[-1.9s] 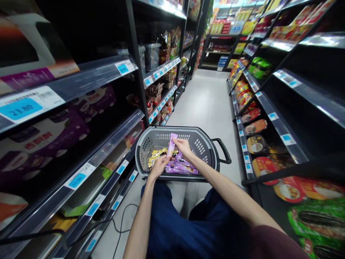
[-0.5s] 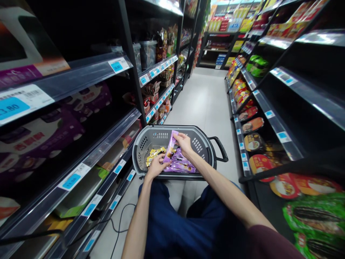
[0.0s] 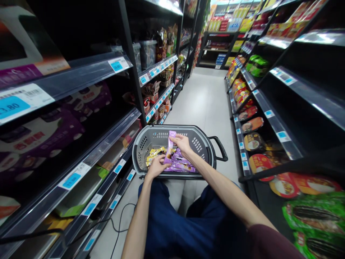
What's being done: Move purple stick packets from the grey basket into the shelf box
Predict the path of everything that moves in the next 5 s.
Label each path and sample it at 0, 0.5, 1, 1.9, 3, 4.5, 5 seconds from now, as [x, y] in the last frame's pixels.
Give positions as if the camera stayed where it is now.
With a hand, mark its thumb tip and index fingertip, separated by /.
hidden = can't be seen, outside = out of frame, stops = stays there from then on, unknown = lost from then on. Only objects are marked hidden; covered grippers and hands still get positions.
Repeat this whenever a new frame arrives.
purple stick packet: [170, 145] [171, 144] [165, 152] [165, 151] [170, 144] [166, 140] [164, 141]
left hand: [172, 165]/[170, 158] [169, 158]/[169, 156] [164, 155]/[164, 154] [165, 156]/[165, 154] [170, 161]/[165, 153] [164, 154]/[166, 158] [161, 153]/[162, 152]
right hand: [168, 138]/[172, 137] [167, 139]/[171, 138] [162, 147]/[163, 146] [163, 141]/[165, 143] [170, 133]/[168, 139] [166, 139]/[168, 138] [160, 150]/[162, 148]

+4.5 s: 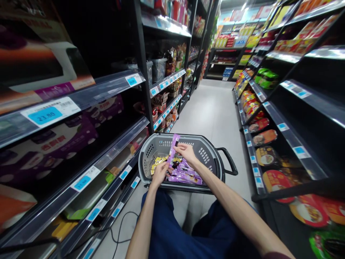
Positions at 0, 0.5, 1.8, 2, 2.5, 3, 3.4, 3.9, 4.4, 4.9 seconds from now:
purple stick packet: [173, 149] [171, 149] [176, 156] stops
left hand: [170, 163]/[172, 167] [167, 162]/[168, 161] [163, 161]/[165, 162] [163, 161]/[164, 162] [162, 161]/[163, 162] [162, 161]/[163, 162] [161, 161]/[163, 162] [162, 161]/[163, 162] [163, 162]/[164, 160] [165, 162]/[164, 157]
right hand: [173, 148]/[175, 147] [166, 158]/[169, 157] [166, 163]/[171, 159] stops

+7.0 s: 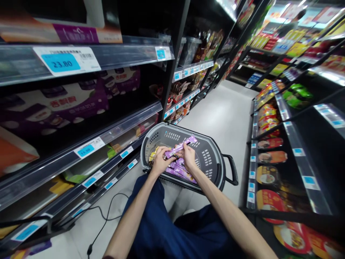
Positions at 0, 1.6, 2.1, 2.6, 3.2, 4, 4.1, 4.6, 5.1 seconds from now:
purple stick packet: hidden hidden hidden hidden hidden [183, 159] [182, 154] [177, 145] [179, 145]

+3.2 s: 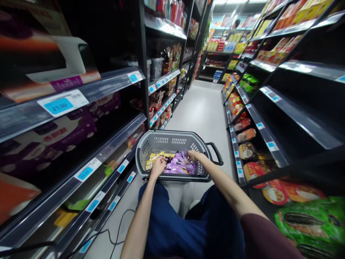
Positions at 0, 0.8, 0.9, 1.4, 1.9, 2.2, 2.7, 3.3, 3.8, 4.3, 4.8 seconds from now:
purple stick packet: hidden [177, 158] [175, 154] [167, 147] [169, 147] [170, 147] [171, 146] [171, 148] [167, 147] [164, 146] [161, 145]
right hand: [187, 160]/[187, 158] [176, 162]/[177, 160] [174, 159]/[174, 157] [166, 146]/[166, 145] [170, 138]/[168, 140] [173, 136]/[171, 138] [174, 134]/[172, 136] [171, 135]/[169, 139] [183, 169]/[177, 164] [180, 150]/[178, 151] [161, 158]/[161, 157]

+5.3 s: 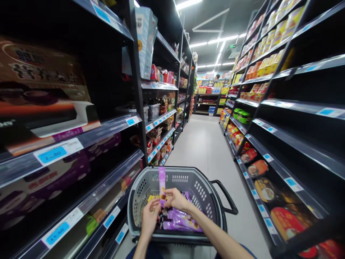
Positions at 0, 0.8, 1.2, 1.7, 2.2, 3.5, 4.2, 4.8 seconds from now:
left hand: [162, 204]/[159, 200] [160, 203]/[157, 202] [159, 202]/[156, 201] [159, 202]/[158, 200] [159, 203]/[158, 200] [162, 205]/[161, 200] [159, 202]/[163, 210] [159, 202]/[162, 209]
right hand: [161, 205]/[162, 200] [162, 205]/[164, 201] [161, 206]/[163, 201] [161, 205]/[163, 199] [160, 200]/[161, 196] [158, 201]/[161, 193] [160, 194]/[162, 200] [160, 199]/[157, 198]

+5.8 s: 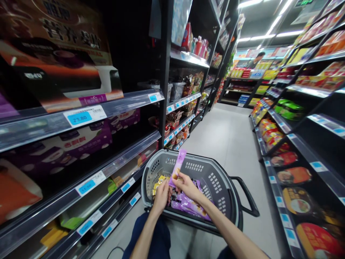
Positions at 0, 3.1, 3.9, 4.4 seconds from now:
left hand: [169, 181]/[172, 186] [170, 187]/[170, 179] [174, 189]/[175, 186] [174, 189]/[175, 186]
right hand: [172, 180]/[172, 179] [200, 188]/[201, 186] [199, 206]/[201, 203] [196, 192]/[199, 192]

